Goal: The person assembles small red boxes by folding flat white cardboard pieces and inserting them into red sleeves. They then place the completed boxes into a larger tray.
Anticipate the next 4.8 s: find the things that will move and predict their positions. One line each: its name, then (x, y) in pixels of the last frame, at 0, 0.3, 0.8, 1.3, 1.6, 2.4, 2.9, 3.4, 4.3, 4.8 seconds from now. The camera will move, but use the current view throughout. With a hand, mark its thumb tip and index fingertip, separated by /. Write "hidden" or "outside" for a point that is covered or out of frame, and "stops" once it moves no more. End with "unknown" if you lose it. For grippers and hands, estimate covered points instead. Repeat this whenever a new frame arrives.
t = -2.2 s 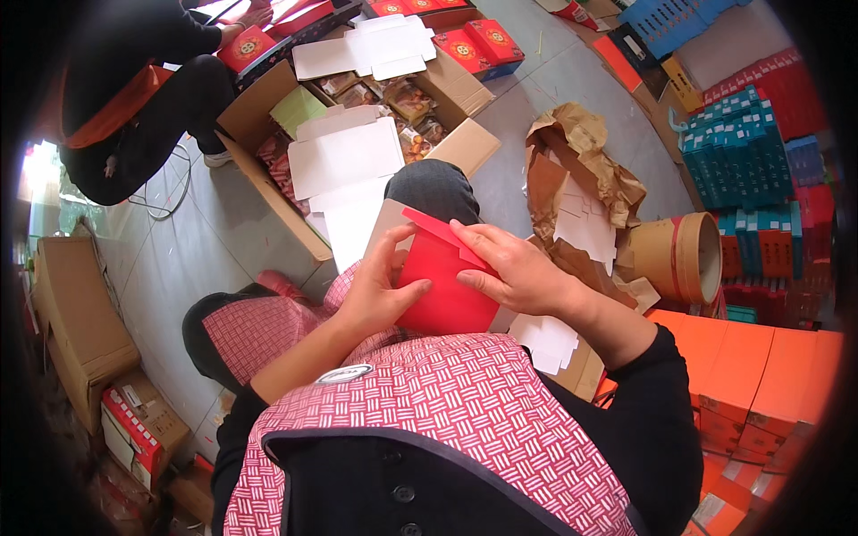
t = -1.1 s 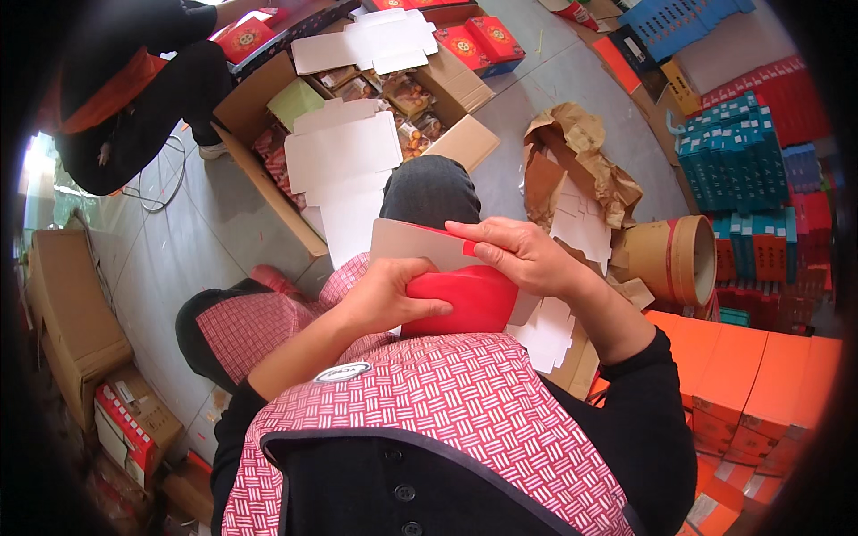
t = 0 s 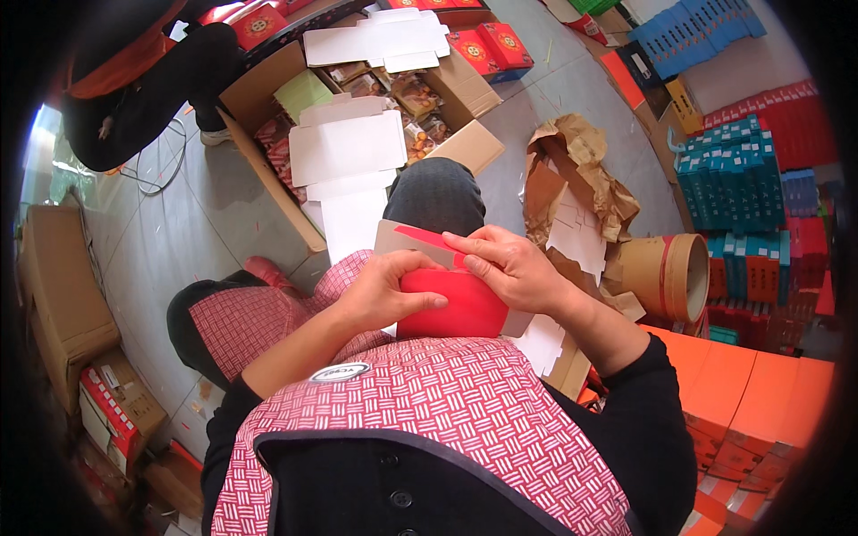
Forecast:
small red cardboard box: (450, 292) (464, 288) (478, 289) (477, 308) (477, 310) (452, 285) (447, 290) stops
left hand: (441, 304)/(440, 272) (439, 298)/(451, 257) (478, 311)/(495, 268) (482, 310)/(501, 294) (481, 317)/(493, 303) (436, 286)/(432, 244) (436, 283)/(423, 254) (433, 279)/(432, 260) (429, 270)/(434, 260) (427, 271)/(433, 261)
right hand: (470, 263)/(448, 238) (477, 240)/(461, 223) (476, 219)/(457, 224) (467, 223)/(451, 229) (467, 224)/(450, 230) (474, 242)/(452, 224) (467, 260)/(447, 237) (468, 261)/(449, 240) (485, 276)/(454, 254) (482, 283)/(451, 263)

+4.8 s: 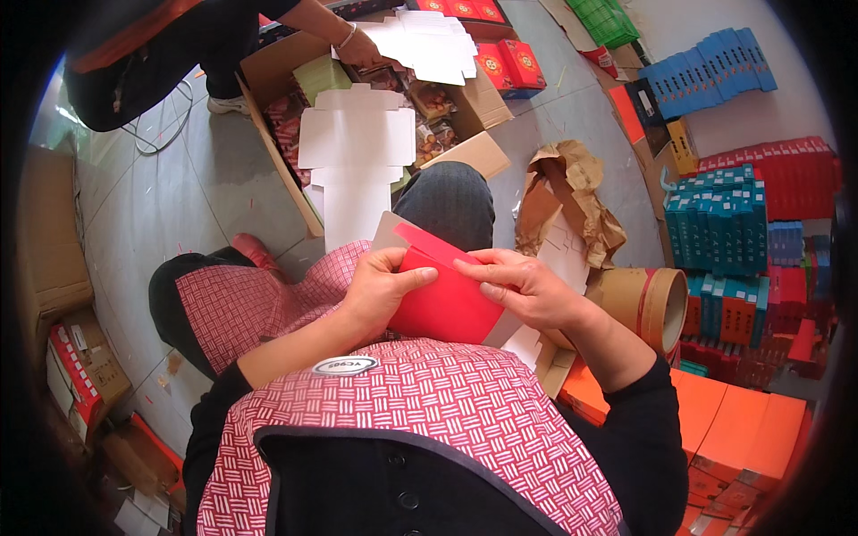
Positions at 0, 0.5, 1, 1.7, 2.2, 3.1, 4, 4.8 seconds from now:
small red cardboard box: (445, 295) (434, 236) (450, 256) (455, 272) (460, 275) (457, 265) (453, 267) (455, 274)
left hand: (433, 270)/(439, 261) (406, 204)/(397, 163) (419, 198)/(432, 184) (430, 218)/(433, 212) (438, 221)/(434, 192) (445, 185)/(444, 181) (424, 205)/(425, 197) (436, 219)/(437, 208)
right hand: (486, 288)/(459, 265) (494, 251)/(489, 216) (509, 219)/(499, 205) (468, 218)/(462, 209) (471, 227)/(455, 205) (520, 183)/(507, 190) (511, 245)/(509, 233) (472, 215)/(470, 212)

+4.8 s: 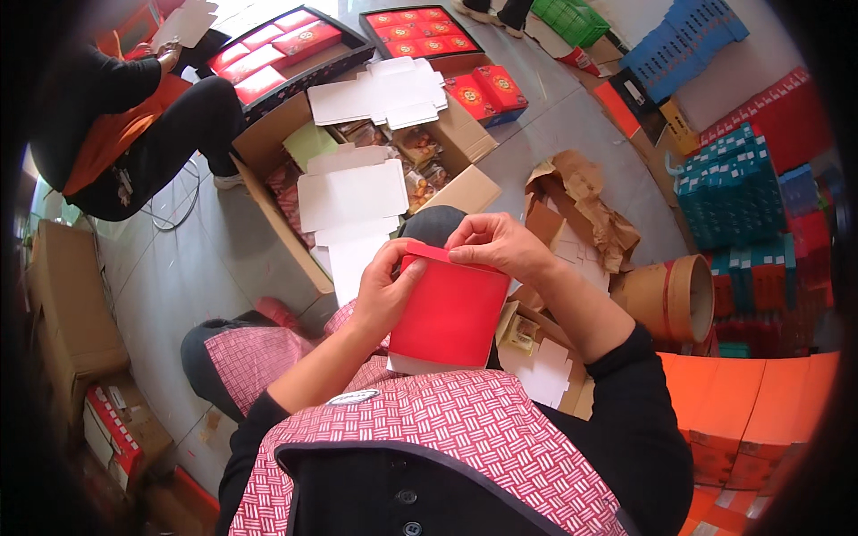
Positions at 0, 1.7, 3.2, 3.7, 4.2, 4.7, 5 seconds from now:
small red cardboard box: (448, 311) (448, 316) (458, 330) (411, 307) (320, 304) (253, 194) (247, 192)
left hand: (422, 263)/(422, 252) (430, 276)/(430, 266) (469, 281)/(464, 270) (375, 260)/(378, 257) (288, 260)/(289, 234) (208, 181)/(204, 171) (196, 182)/(195, 173)
right hand: (453, 253)/(452, 251) (466, 255)/(458, 254) (487, 290)/(488, 279) (452, 262)/(447, 240) (305, 246)/(301, 213) (445, 149)/(444, 154) (430, 159)/(438, 159)

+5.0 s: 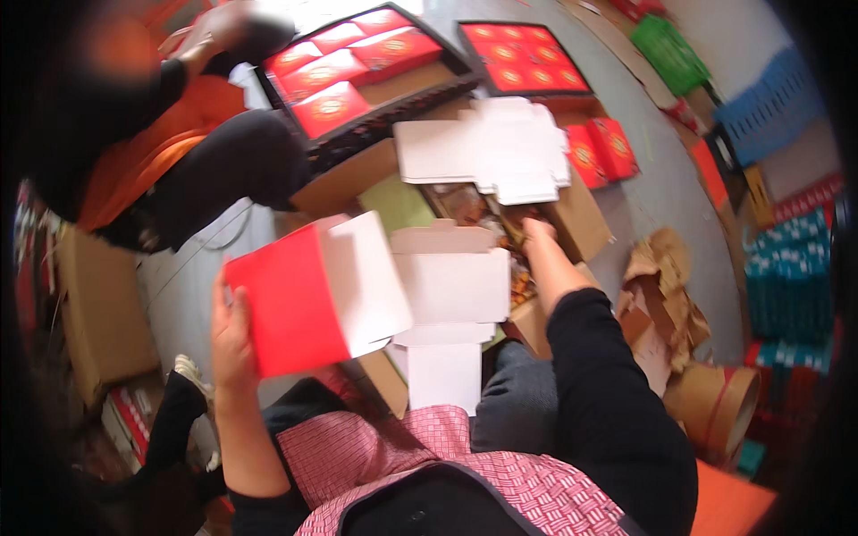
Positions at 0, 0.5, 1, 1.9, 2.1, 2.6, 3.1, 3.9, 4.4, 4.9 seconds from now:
small red cardboard box: (308, 297) (335, 301) (385, 465) (422, 449) (412, 463) (403, 491) (405, 511) (407, 509) (412, 506) (415, 506)
foil-wrapped pastry packet: (529, 239) (548, 385) outside hidden hidden hidden hidden hidden hidden hidden
left hand: (237, 286)/(234, 257) (256, 293)/(275, 264) (309, 464)/(346, 420) (384, 463)/(363, 437) (374, 470)/(351, 433) (347, 466)/(360, 458) (354, 488)/(359, 479) (378, 501)/(356, 496) (384, 491)/(370, 478) (389, 496)/(379, 486)
right hand: (521, 222)/(528, 222) (556, 398)/(610, 342) outside (469, 439)/(492, 393) (454, 453)/(449, 417) (438, 461)/(431, 460) (400, 486)/(382, 469) (413, 463)/(390, 458) (419, 456)/(405, 449) (440, 456)/(438, 449)

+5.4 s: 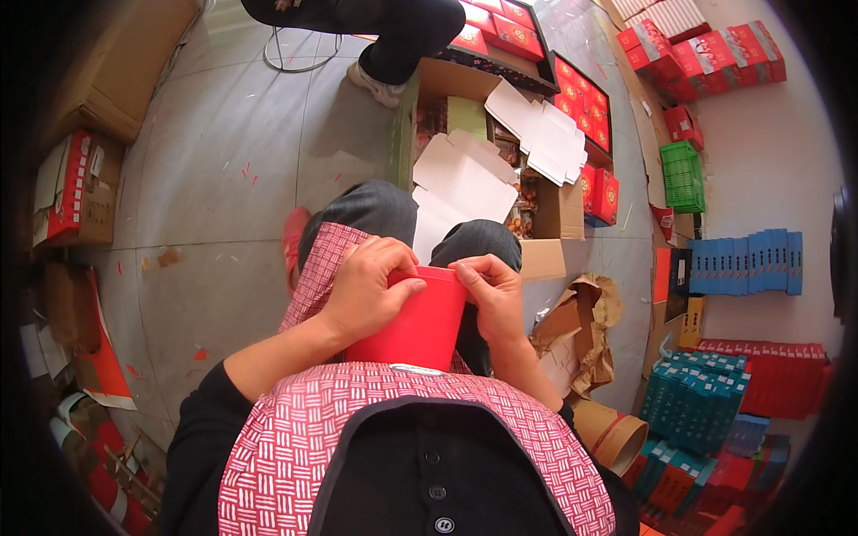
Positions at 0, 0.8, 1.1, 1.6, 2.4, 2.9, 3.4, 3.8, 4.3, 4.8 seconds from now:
small red cardboard box: (418, 319) (402, 317) (405, 317) (401, 332) (386, 302) (435, 227) (480, 105) (549, 56) (506, 55) (504, 58)
left hand: (417, 284)/(406, 277) (387, 289)/(382, 246) (386, 288)/(383, 261) (353, 273)/(378, 281) (349, 224)/(383, 241) (416, 196)/(415, 200) (454, 99)/(454, 95) (466, 89)/(461, 92) (456, 90)/(457, 94) (474, 97)/(477, 90)
right hand: (462, 267)/(460, 267) (460, 291)/(455, 277) (464, 288)/(456, 276) (470, 305)/(455, 297) (425, 305)/(429, 269) (456, 239)/(449, 223) (465, 160)/(470, 150) (564, 67)/(572, 69) (525, 54)/(520, 56) (514, 60)/(523, 58)

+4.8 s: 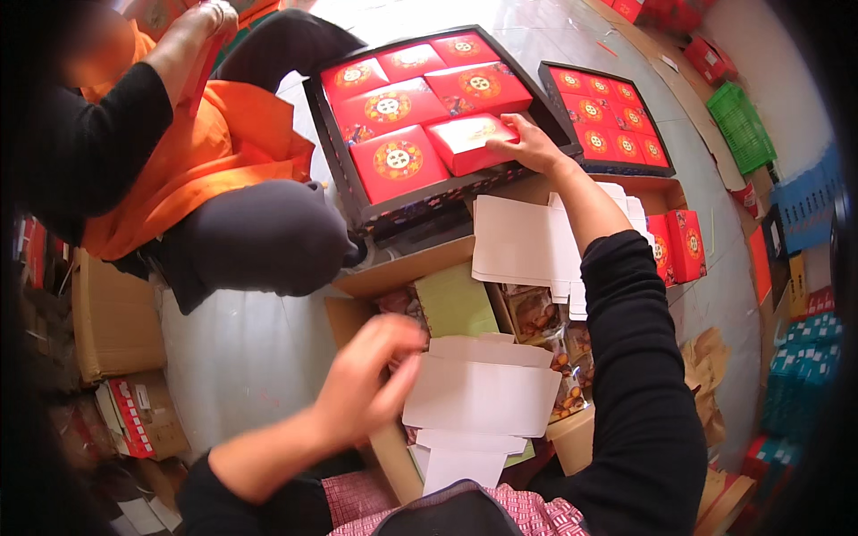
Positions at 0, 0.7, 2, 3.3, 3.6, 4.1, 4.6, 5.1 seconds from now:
flat white cardboard box blank: (477, 402) (477, 402) (477, 402) (473, 435) (467, 465) (468, 460) (472, 452) (472, 442)
left hand: (415, 361)/(418, 344) (467, 174)/(449, 169) (387, 510)/(387, 498) (413, 504)/(413, 496) (422, 514)/(425, 507) (440, 502)/(441, 498) (440, 501)/(441, 493) (456, 483)/(453, 489)
right hand: (487, 143)/(501, 121) (471, 149)/(482, 127) (476, 491)/(469, 472) (467, 493)/(470, 492) (474, 506)/(477, 506) (470, 513)/(477, 500) (490, 501)/(487, 491) (502, 488)/(498, 489)

